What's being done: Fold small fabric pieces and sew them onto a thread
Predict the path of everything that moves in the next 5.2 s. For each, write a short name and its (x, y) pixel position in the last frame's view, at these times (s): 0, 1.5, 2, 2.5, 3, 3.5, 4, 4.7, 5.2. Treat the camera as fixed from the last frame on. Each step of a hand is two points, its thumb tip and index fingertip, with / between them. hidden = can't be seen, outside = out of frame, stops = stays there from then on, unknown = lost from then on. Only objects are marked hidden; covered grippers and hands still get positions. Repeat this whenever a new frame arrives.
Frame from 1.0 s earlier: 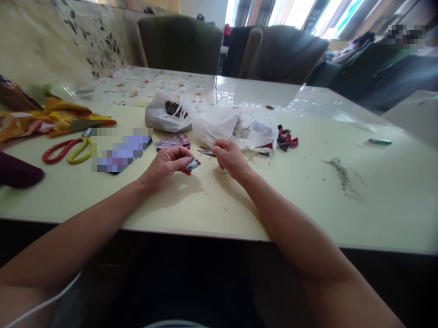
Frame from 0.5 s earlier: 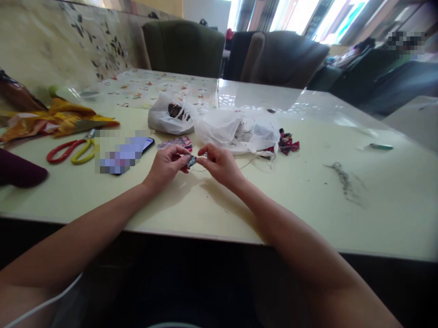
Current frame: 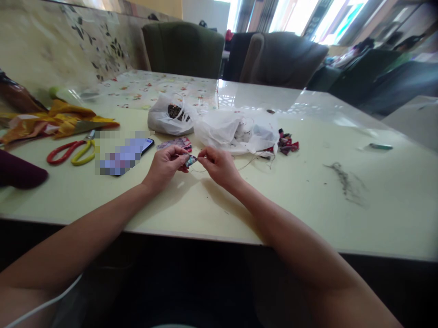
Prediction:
small folded patterned fabric piece: (190, 161) (190, 162) (194, 163) (194, 163) (193, 163) (194, 163) (195, 169) stops
left hand: (191, 156)/(188, 156) (193, 157)/(189, 156) (194, 159)/(190, 157) (194, 159)/(191, 157) (194, 159)/(191, 156) (195, 159)/(192, 158) (197, 164)/(194, 162) stops

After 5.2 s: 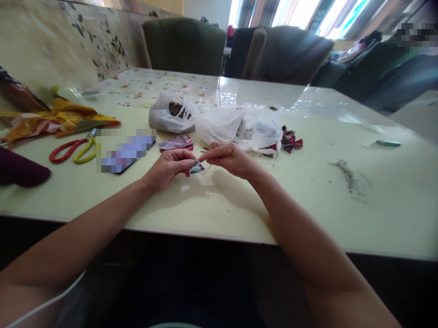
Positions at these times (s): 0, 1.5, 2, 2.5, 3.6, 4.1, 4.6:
small folded patterned fabric piece: (196, 168) (190, 160) (183, 152) (187, 148) (187, 144) (196, 155) (197, 155)
needle with dark thread: (207, 169) (208, 167) (224, 179) (237, 189) (252, 175) (255, 180) (255, 180)
left hand: (198, 163)/(196, 162) (190, 156)/(188, 157) (182, 150)/(180, 149) (186, 145)/(183, 147) (187, 141)/(181, 140) (198, 154)/(192, 152) (198, 154)/(192, 152)
right hand: (205, 161)/(199, 163) (234, 112)/(233, 128) unknown

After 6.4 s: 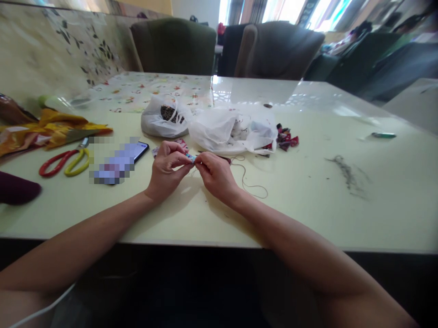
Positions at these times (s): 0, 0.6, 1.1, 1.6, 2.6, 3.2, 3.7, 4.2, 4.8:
small folded patterned fabric piece: (192, 159) (191, 159) (192, 160) (194, 166) (193, 168) (189, 167) (186, 165) (182, 163) (181, 162)
needle with dark thread: (252, 186) (253, 186) (255, 186) (255, 186) (249, 185) (246, 187) (257, 190) (264, 192) (240, 182)
right hand: (197, 163)/(196, 168) (198, 160)/(192, 162) (199, 159)/(194, 162) (200, 162)/(196, 167) (197, 163)/(197, 166) (184, 174)/(179, 184) unknown

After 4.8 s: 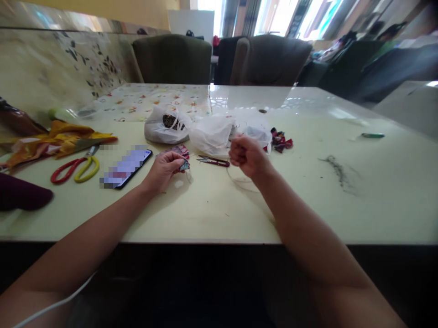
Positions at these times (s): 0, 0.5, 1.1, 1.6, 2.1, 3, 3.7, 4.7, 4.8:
small folded patterned fabric piece: (184, 166) (185, 167) (191, 169) (192, 170) (192, 170) (188, 171) (190, 172) (184, 176) (184, 176)
needle with dark thread: (240, 182) (265, 177) (261, 179) (260, 178) (258, 178) (259, 178) (257, 179) (254, 185) (248, 183)
left hand: (188, 161)/(184, 161) (189, 162)/(186, 162) (194, 164)/(191, 163) (195, 166)/(193, 165) (196, 167)/(193, 166) (200, 171)/(196, 172) (200, 174)/(198, 175) (192, 170)/(188, 169) (193, 171)/(188, 170)
right hand: (231, 141)/(243, 146) (295, 111)/(298, 125) (200, 164)/(201, 168) (201, 166)/(201, 170) (199, 168)/(200, 171) (196, 168)/(197, 168) (199, 164)/(202, 170) (307, 120)/(306, 127) (262, 134)/(262, 136)

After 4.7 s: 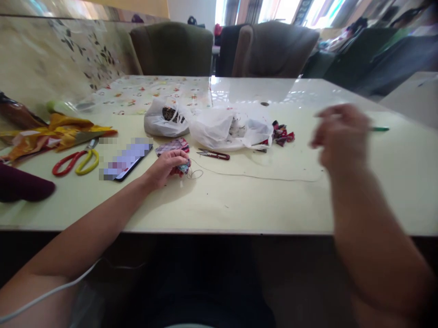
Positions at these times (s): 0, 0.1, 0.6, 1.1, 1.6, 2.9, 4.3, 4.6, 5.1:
small folded patterned fabric piece: (183, 169) (184, 169) (184, 170) (183, 166) (194, 160) (192, 160) (180, 161) (175, 150) (159, 143)
needle with dark thread: (253, 178) (247, 176) (241, 168) (260, 166) (256, 169) (254, 168) (211, 173) (212, 173) (205, 171)
dark red thread snips: (215, 155) (215, 155) (215, 155) (215, 155) (215, 155) (215, 155) (215, 155) (216, 156) (226, 145)
left hand: (191, 162)/(187, 162) (192, 163)/(188, 163) (191, 163)/(188, 164) (190, 160)/(188, 159) (193, 156)/(190, 156) (196, 157)/(192, 156) (189, 152)/(187, 153) (179, 143)/(175, 144) (162, 135)/(157, 137)
right hand: (308, 111)/(306, 118) (262, 126)/(262, 128) (245, 125)/(259, 136) (290, 113)/(292, 120) (196, 164)/(202, 169) (201, 161)/(204, 166) (216, 153)/(216, 154) (224, 154)/(222, 156) (232, 145)/(226, 144)

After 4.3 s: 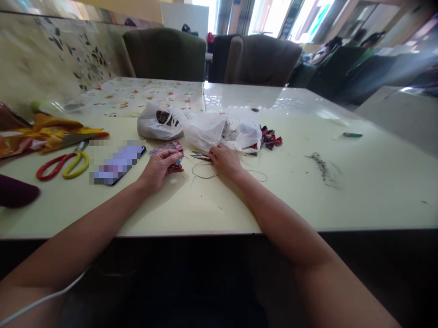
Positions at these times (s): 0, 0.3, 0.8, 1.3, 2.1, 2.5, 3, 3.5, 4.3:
small folded patterned fabric piece: (174, 164) (170, 153) (153, 146) (174, 152) (179, 160) (178, 163) (178, 166) (171, 168) (170, 166)
dark red thread snips: (205, 158) (210, 159) (219, 149) (203, 141) (194, 145) (199, 155) (212, 175) (217, 174) (213, 175)
left hand: (184, 155)/(181, 156) (173, 146)/(170, 147) (157, 138)/(152, 140) (174, 146)/(177, 147) (180, 152)/(185, 152) (183, 154)/(184, 156) (186, 163)/(185, 164) (175, 161)/(175, 162) (175, 161)/(175, 161)
right hand: (210, 156)/(209, 157) (217, 157)/(216, 159) (225, 148)/(219, 147) (208, 156)/(202, 139) (204, 158)/(197, 144) (203, 154)/(203, 156) (212, 145)/(212, 151) (209, 148)/(212, 152) (207, 153)/(212, 155)

